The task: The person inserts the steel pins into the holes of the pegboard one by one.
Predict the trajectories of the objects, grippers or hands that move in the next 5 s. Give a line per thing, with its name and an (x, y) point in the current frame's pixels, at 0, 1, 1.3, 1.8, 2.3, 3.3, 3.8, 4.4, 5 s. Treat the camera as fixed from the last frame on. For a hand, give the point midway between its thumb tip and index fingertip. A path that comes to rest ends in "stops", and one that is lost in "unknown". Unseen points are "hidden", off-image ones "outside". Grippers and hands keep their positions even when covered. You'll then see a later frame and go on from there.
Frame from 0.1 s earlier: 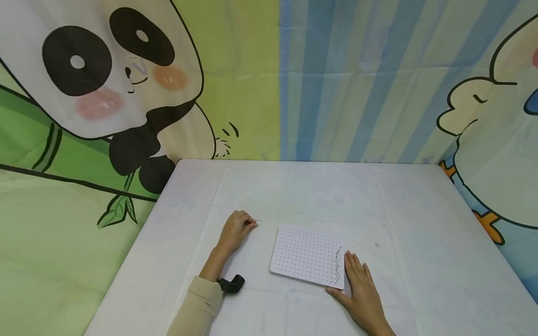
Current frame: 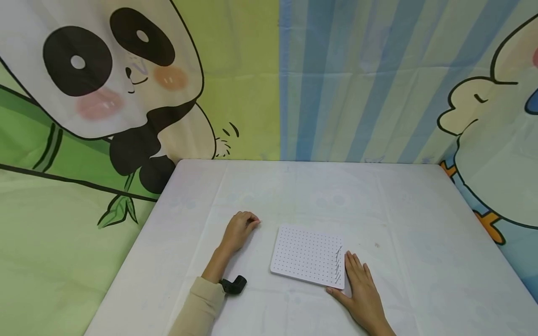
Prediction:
thin steel pin: (254, 221) (335, 240) (336, 241) (337, 243) (337, 243) (337, 243) (337, 243) (337, 243) hidden
thin steel pin: (253, 220) (253, 220) (253, 220) (253, 220) (253, 220) (250, 218) (254, 215) (318, 226) (335, 236)
left hand: (257, 223) (338, 243) (339, 244) (341, 247) (332, 241) (255, 220) (259, 215) (320, 226) (338, 240)

